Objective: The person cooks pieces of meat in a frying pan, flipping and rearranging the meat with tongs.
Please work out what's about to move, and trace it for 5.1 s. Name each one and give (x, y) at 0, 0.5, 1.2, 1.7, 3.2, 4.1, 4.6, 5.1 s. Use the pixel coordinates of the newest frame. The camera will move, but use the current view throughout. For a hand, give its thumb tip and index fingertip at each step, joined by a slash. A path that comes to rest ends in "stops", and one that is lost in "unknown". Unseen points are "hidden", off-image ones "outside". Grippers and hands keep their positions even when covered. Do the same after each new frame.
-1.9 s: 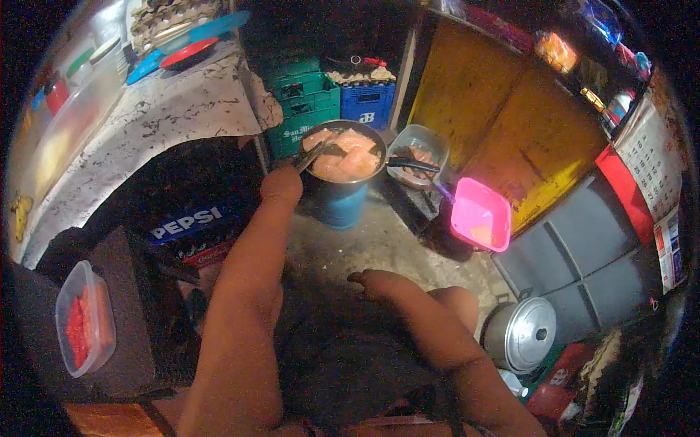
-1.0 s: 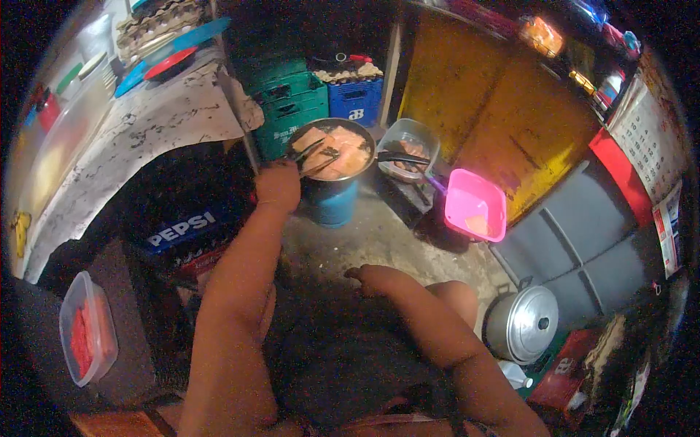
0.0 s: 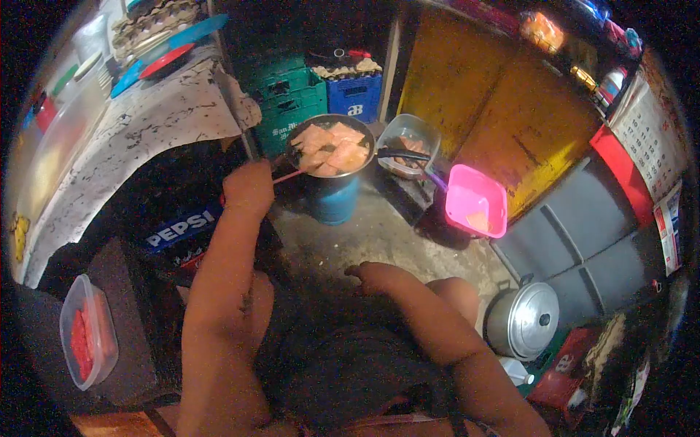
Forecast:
metal tongs with red handles: (282, 169) (281, 167) (295, 168) (307, 166) (317, 178) (305, 175) (313, 165) (326, 164)
left hand: (262, 176)/(261, 174) (262, 173)/(261, 174) (273, 174)/(274, 171) (284, 172)/(285, 169) (297, 191)/(298, 183) (286, 191)/(286, 182) (288, 179)/(290, 174) (306, 169)/(307, 169)

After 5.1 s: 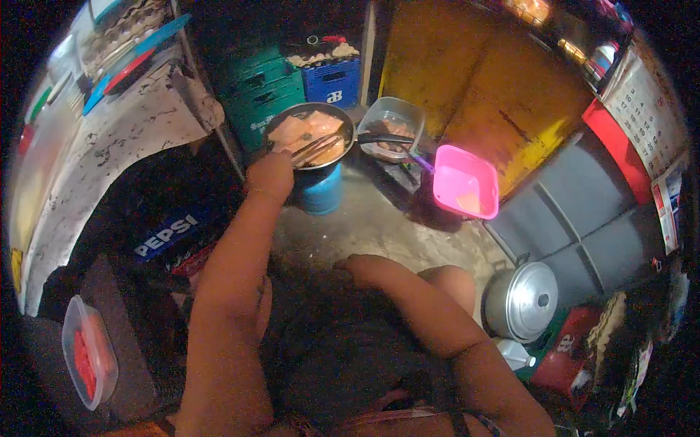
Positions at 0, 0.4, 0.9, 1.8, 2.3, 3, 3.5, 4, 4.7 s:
metal tongs with red handles: (303, 155) (303, 154) (310, 155) (303, 156) (301, 161) (278, 168) (271, 168) (273, 171) (284, 170)
left hand: (282, 163)/(284, 163) (282, 159)/(283, 160) (292, 177)/(291, 167) (283, 165)/(283, 166) (282, 171)/(283, 169) (263, 180)/(260, 190) (251, 180)/(248, 192) (253, 177)/(249, 193) (265, 175)/(265, 188)

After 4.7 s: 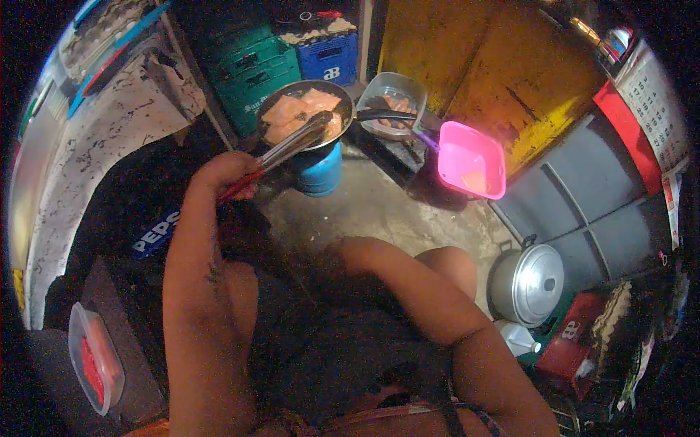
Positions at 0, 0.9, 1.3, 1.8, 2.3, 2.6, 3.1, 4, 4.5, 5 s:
metal tongs with red handles: (279, 153) (301, 142) (309, 137) (314, 129) (330, 173) (333, 172) (303, 156) (283, 154) (263, 135) (269, 133)
left hand: (259, 160)/(259, 173) (287, 147)/(284, 160) (296, 143)/(292, 156) (294, 139)/(294, 150) (313, 194)/(302, 179) (312, 196)/(302, 175) (286, 180)/(278, 168) (262, 173)/(259, 168) (245, 159)/(241, 156) (254, 151)/(253, 151)
right hand: (333, 274)/(327, 258) (347, 273)/(338, 256) (349, 277)/(342, 255) (345, 273)/(338, 258) (344, 271)/(338, 252) (338, 275)/(331, 256) (337, 274)/(330, 250) (339, 271)/(329, 249) stops

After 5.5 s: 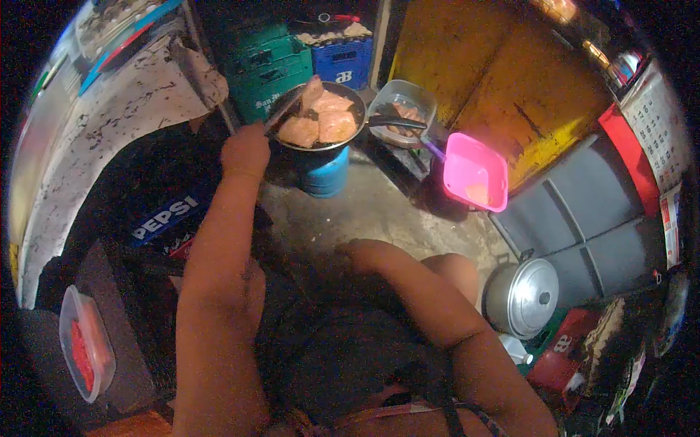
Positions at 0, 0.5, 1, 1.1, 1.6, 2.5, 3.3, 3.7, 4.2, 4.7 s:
metal tongs with red handles: (277, 118) (266, 118) (276, 120) (281, 123) (297, 134) (287, 121) (298, 112) (298, 112) (290, 124) (293, 127)
pink meat slice: (310, 94) (293, 105) stops
left hand: (257, 134)/(255, 135) (249, 136)/(249, 138) (254, 135)/(252, 134) (255, 137)/(253, 135) (273, 147)/(273, 144) (263, 132)/(264, 127) (275, 125)/(274, 123) (277, 124)/(277, 118) (276, 144)/(266, 138) (287, 143)/(281, 148)

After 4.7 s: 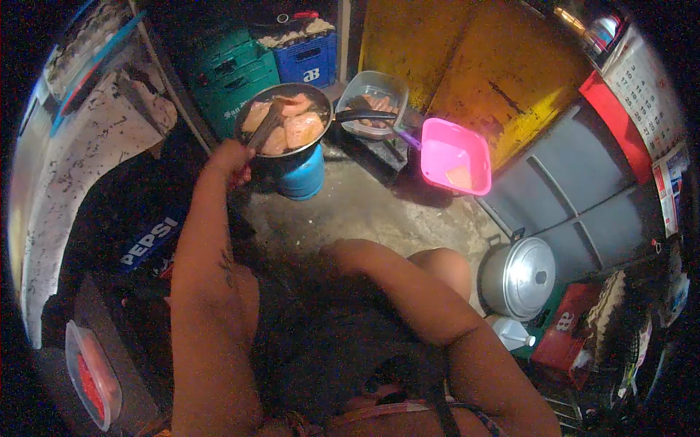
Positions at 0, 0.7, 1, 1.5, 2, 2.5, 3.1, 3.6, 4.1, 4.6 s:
metal tongs with red handles: (258, 135) (257, 135) (255, 134) (251, 130) (258, 136) (245, 131) (264, 131) (257, 130) (252, 127) (238, 139)
left hand: (254, 152)/(249, 158) (249, 141)/(252, 154) (250, 153)/(244, 159) (244, 152)/(236, 150) (246, 160)/(238, 156) (233, 157)/(225, 152) (252, 143)/(250, 146) (245, 145)/(242, 147) (241, 148)/(233, 145) (219, 157)/(219, 156)

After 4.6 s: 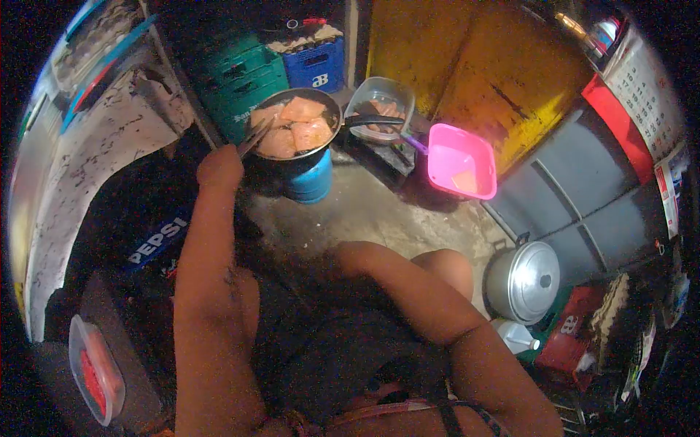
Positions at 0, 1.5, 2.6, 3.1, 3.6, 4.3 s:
metal tongs with red handles: (249, 142) (257, 155) (259, 147) (251, 151) (259, 154) (246, 159)
pink meat slice: (312, 133) (312, 133) (312, 114) (300, 117) (302, 127) (309, 134)
left hand: (230, 159)/(230, 158) (226, 170)/(235, 156) (245, 165)/(244, 153) (236, 174)/(231, 168) (242, 178)/(239, 172) (223, 183)/(219, 175)

